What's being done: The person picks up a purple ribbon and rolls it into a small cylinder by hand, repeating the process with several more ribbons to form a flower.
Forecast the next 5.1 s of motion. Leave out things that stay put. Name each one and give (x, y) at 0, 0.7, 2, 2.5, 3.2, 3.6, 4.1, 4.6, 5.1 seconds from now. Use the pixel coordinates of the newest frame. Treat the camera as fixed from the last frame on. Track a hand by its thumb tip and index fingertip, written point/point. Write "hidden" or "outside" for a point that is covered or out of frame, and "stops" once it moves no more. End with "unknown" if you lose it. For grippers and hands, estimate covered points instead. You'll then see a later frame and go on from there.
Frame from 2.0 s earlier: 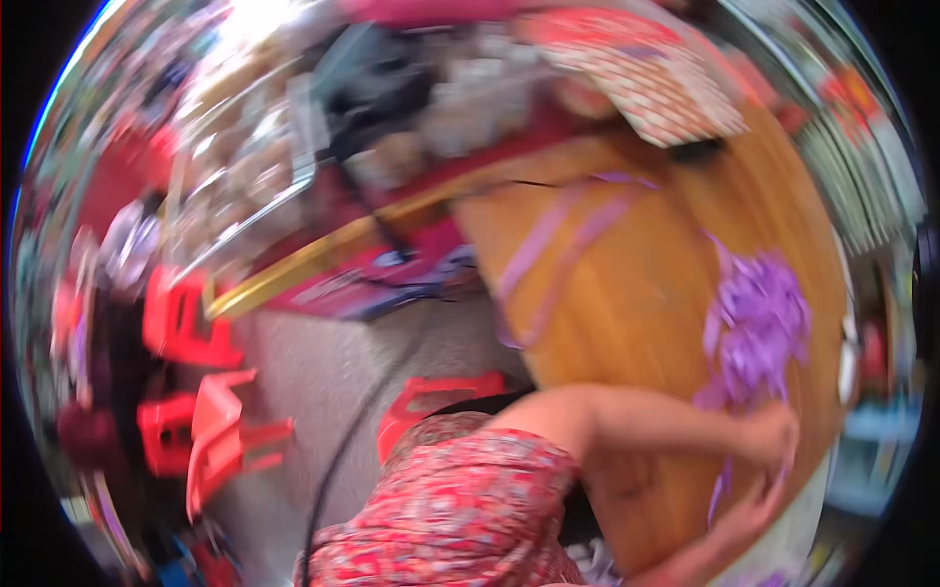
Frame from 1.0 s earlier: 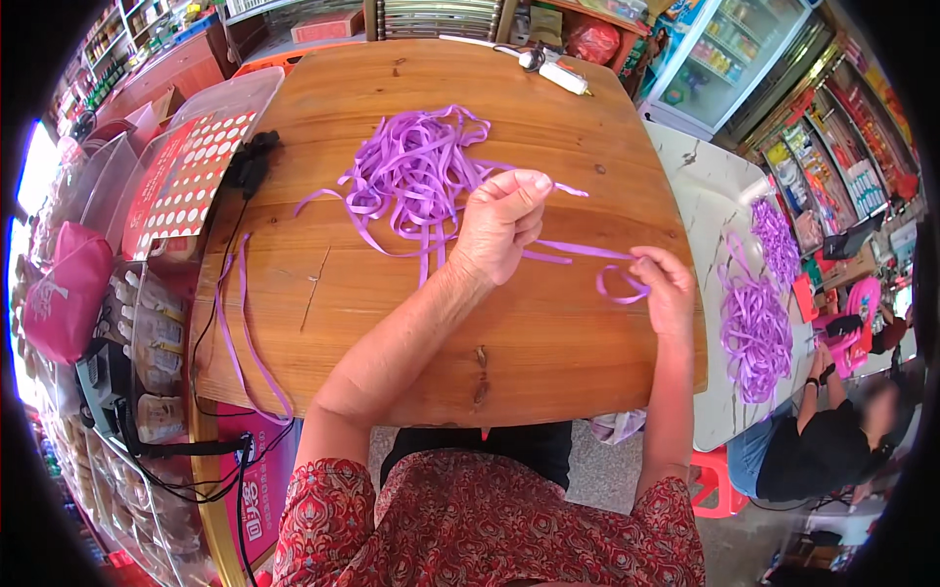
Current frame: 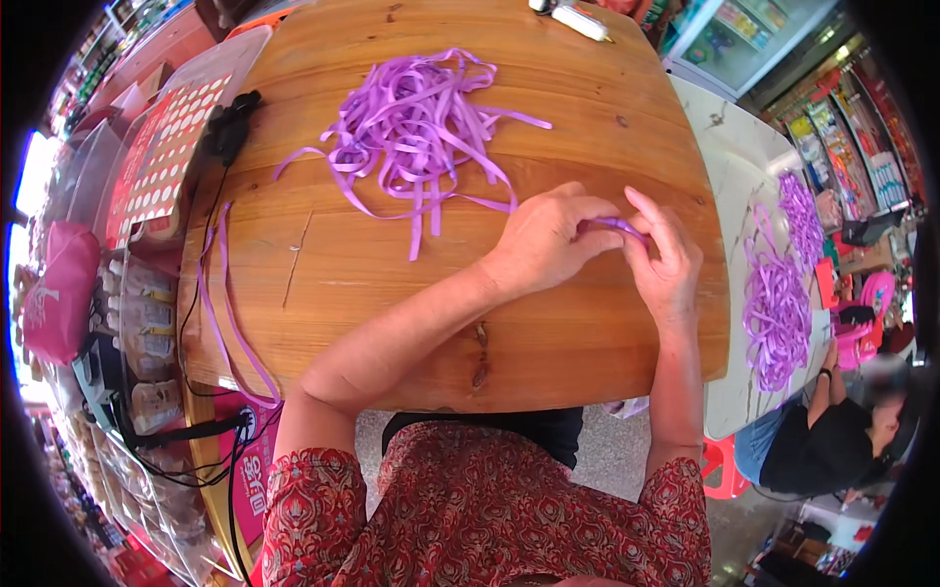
purple ribbon with clasp ends: (605, 225) (605, 243) (608, 206) (592, 213) (611, 218) stops
left hand: (609, 238)/(610, 220) (620, 232)/(623, 203) (599, 205)/(595, 205) (593, 213)/(593, 210) (610, 228)/(608, 226) (618, 229)/(616, 226) (619, 216)/(614, 216) (629, 228)/(625, 220) (623, 229)/(616, 222)
right hand: (625, 228)/(631, 194) (619, 239)/(618, 229) (654, 221)/(645, 204) (630, 230)/(623, 211) (633, 234)/(629, 226) (640, 247)/(634, 238) (655, 242)/(642, 209) (641, 230)/(636, 203) (631, 233)/(638, 205)

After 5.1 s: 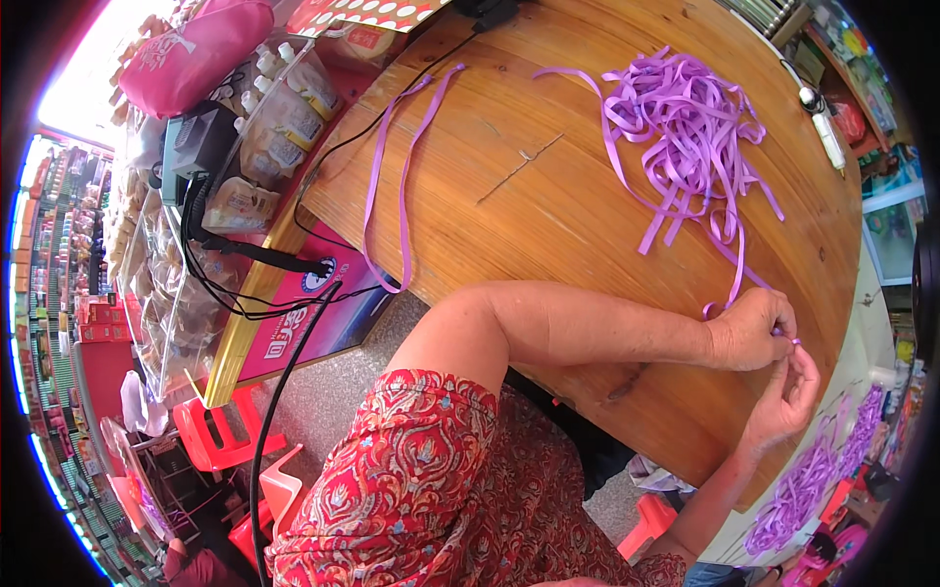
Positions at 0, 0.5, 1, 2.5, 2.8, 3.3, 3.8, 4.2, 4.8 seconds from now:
purple ribbon with clasp ends: (786, 336) (782, 342) (766, 337) (786, 357) (789, 365) (787, 361) (791, 356) (793, 360) (788, 364)
left hand: (785, 348)/(783, 339) (789, 348)/(788, 344) (767, 346)/(763, 342) (790, 358)/(787, 352) (789, 362)/(790, 361) (787, 358)/(783, 356) (787, 355)/(788, 352) (789, 355)/(792, 352) (780, 363)/(786, 358)
right hand: (785, 355)/(804, 338) (776, 359)/(788, 341) (777, 362)/(787, 344) (792, 368)/(789, 361) (797, 373)/(793, 367) (797, 371)/(794, 363) (790, 366)/(797, 361) (790, 369)/(799, 367) (793, 373)/(799, 371)

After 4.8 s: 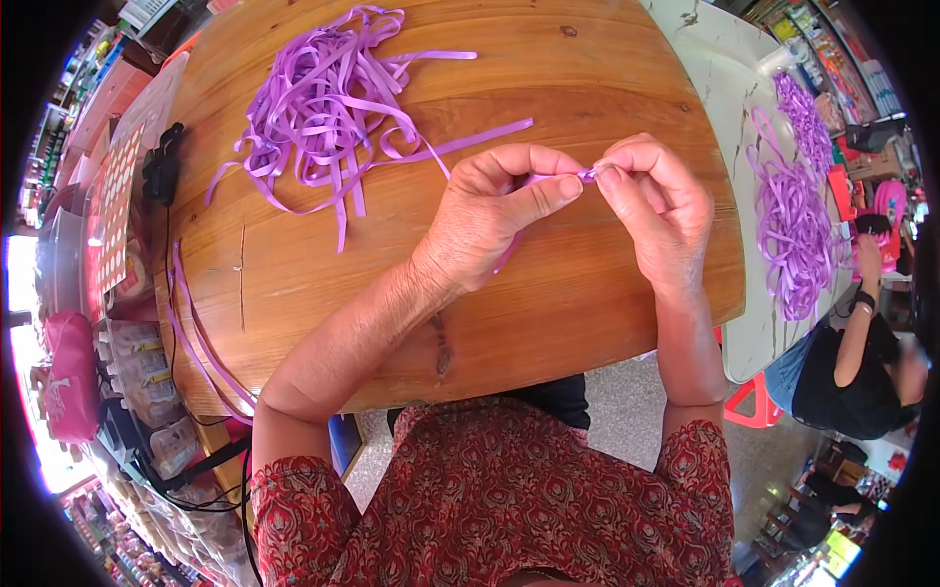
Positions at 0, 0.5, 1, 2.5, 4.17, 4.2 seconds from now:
purple ribbon with clasp ends: (583, 176) (577, 172) (561, 162) (640, 177) (547, 262) (545, 261)
left hand: (568, 187)/(576, 174) (564, 176)/(569, 170) (569, 173)/(556, 170) (580, 216)/(574, 206) (568, 281)/(564, 262) (568, 282)/(564, 264)
right hand: (602, 177)/(607, 169) (607, 178)/(608, 131) (605, 171)/(596, 159) (797, 147)/(791, 127) (577, 270)/(561, 249) (579, 268)/(565, 247)

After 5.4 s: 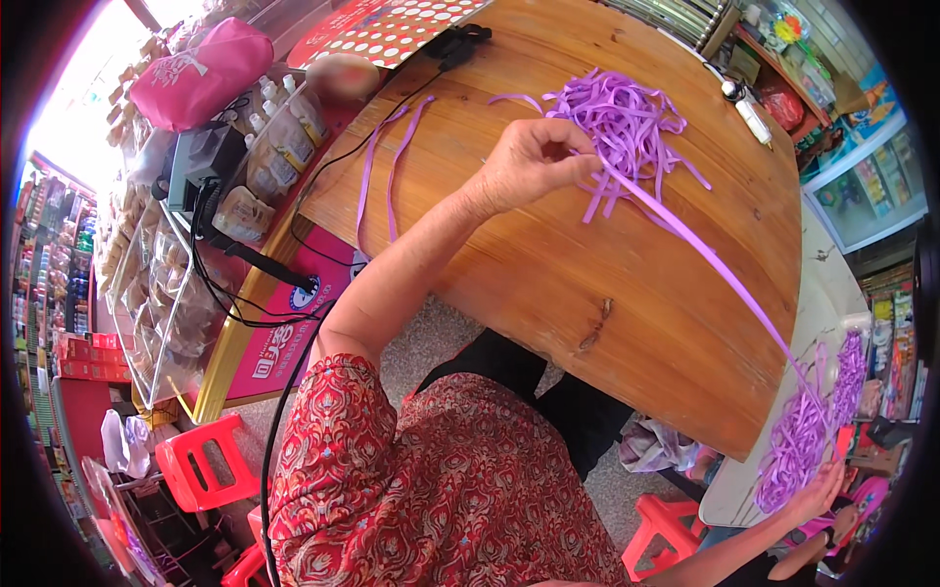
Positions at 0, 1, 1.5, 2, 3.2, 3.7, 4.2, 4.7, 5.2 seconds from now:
purple ribbon with clasp ends: (698, 247) (662, 280) (656, 290) (653, 271) (643, 272) (647, 267) stops
left hand: (593, 167)/(593, 163) (619, 182)/(619, 160) (650, 233)/(660, 234) (652, 251)/(655, 261) (644, 264)/(641, 267) (643, 247)/(645, 244) (637, 256)/(645, 246) (636, 261)/(645, 247) (636, 270)/(645, 256)
right hand: (836, 471)/(841, 461) (830, 423)/(840, 402) (675, 279)/(703, 227) (657, 261)/(669, 236) (652, 269)/(665, 253) (648, 266)/(657, 234) (655, 270)/(674, 240) (659, 260)/(667, 240) (668, 265)/(669, 254)

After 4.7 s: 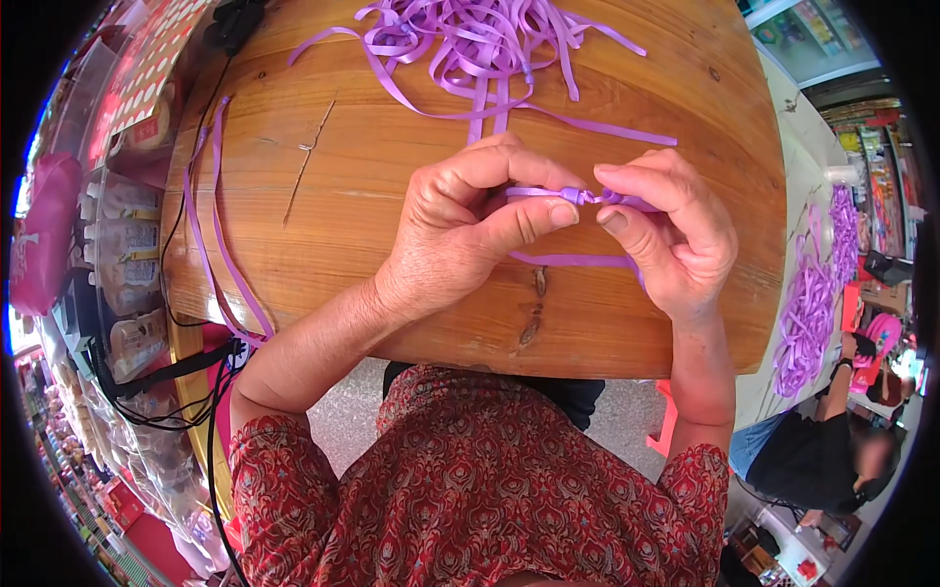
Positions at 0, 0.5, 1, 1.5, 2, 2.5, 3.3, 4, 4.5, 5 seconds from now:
purple ribbon with clasp ends: (585, 223) (585, 229) (584, 233) (579, 231) (584, 238) (587, 227) (583, 228) (596, 235) (604, 243) (608, 257)
left hand: (562, 221)/(572, 195) (566, 233)/(576, 209) (577, 227)/(585, 202) (565, 221)/(577, 194) (560, 227)/(572, 212) (569, 212)/(577, 192) (569, 219)/(575, 203) (574, 233)/(575, 219) (578, 242)/(577, 230) (577, 269)/(581, 244)
right hand: (600, 211)/(607, 178) (617, 212)/(616, 203) (617, 218)/(621, 209) (605, 213)/(609, 199) (593, 229)/(615, 190) (605, 217)/(615, 185) (599, 214)/(603, 195) (597, 226)/(597, 189) (593, 241)/(601, 210) (592, 261)/(601, 234)

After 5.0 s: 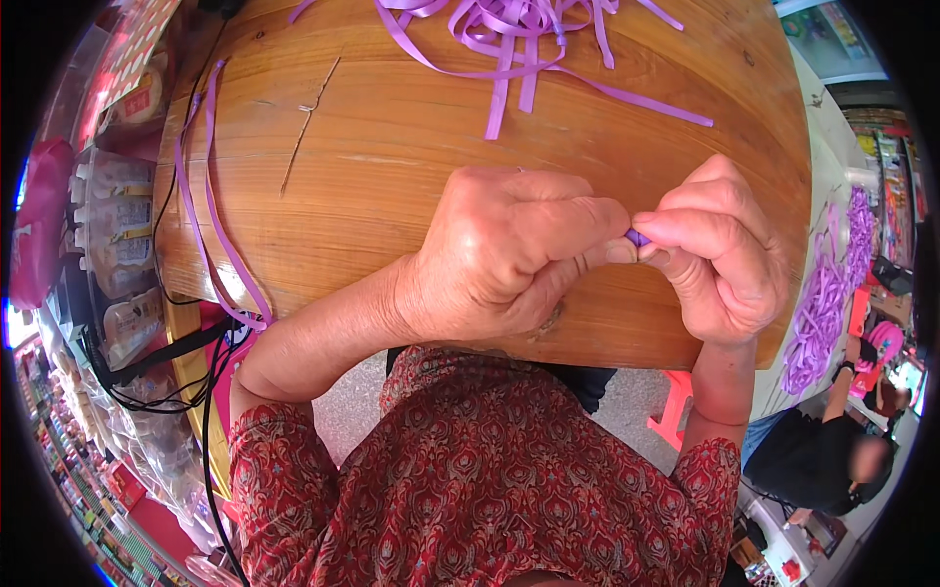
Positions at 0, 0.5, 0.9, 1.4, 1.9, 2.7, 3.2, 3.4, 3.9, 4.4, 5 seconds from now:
purple ribbon with clasp ends: (636, 239) (638, 232) (619, 226) (557, 223) (493, 198) (575, 198) (879, 280) (837, 289) hidden hidden hidden
purple ribbon folded in a U: (201, 200) (201, 200) (201, 200) (201, 200) (201, 200) (201, 200) (201, 200) (201, 200) (201, 200) (173, 225) (157, 217)
left hand: (614, 255)/(620, 227) (628, 231)/(638, 230) (619, 219)/(627, 214) (588, 218)/(600, 214) (551, 168)/(558, 189) (558, 139)/(569, 130) (590, 182)/(601, 175) (598, 207)/(605, 202) (616, 244)/(607, 230) (250, 53)/(247, 42) (272, 30)/(281, 32)
right hand: (634, 248)/(647, 218) (629, 255)/(653, 164) (635, 244)/(658, 175) (618, 213)/(633, 195) (607, 226)/(624, 197) (701, 214)/(706, 183) (897, 344)/(902, 338) (888, 300)/(905, 294) (554, 78)/(548, 50) (535, 92)/(530, 69) (526, 102)/(522, 42)

